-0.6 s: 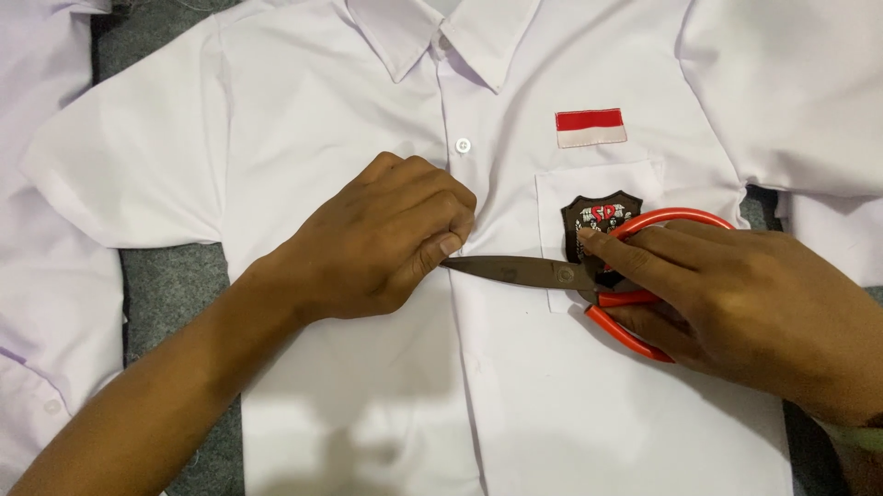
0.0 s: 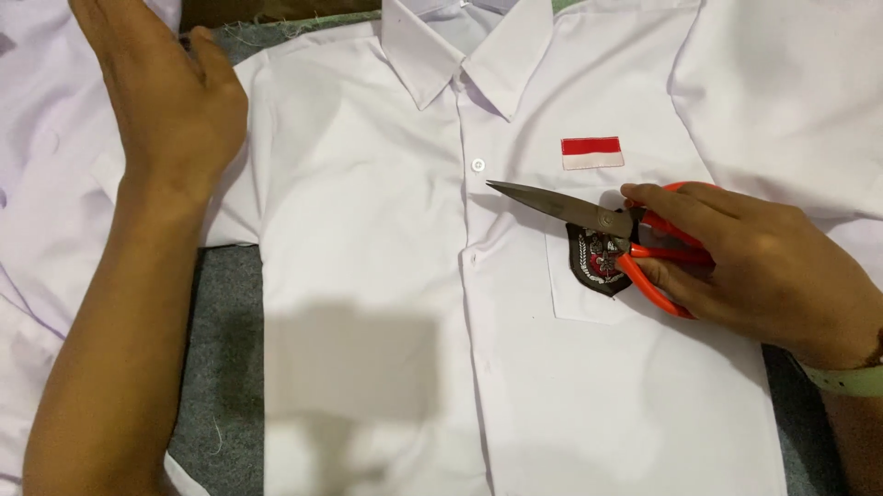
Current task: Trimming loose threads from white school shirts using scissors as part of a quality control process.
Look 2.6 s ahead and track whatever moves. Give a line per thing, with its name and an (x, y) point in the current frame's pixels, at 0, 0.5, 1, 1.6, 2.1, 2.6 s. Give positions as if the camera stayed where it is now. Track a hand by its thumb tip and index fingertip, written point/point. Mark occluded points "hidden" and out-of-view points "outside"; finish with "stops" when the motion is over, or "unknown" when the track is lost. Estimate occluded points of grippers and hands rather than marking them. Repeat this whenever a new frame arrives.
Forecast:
red-handled scissors: (624, 227) (630, 212) (629, 212) (637, 201) (640, 201) (763, 195)
white school shirt with flag patch and pocket badge: (483, 289) (485, 292) (491, 283) (504, 278) (494, 272) (497, 280)
left hand: (194, 38)/outside (483, 226)/(471, 161) (492, 265)/(501, 171) (511, 285)/(514, 200) (510, 289)/(481, 239) (510, 300)/(472, 342)
right hand: (648, 261)/(635, 191) (650, 249)/(639, 175) (642, 248)/(638, 178) (652, 240)/(648, 164) (641, 241)/(645, 168) (518, 223)/(532, 190)

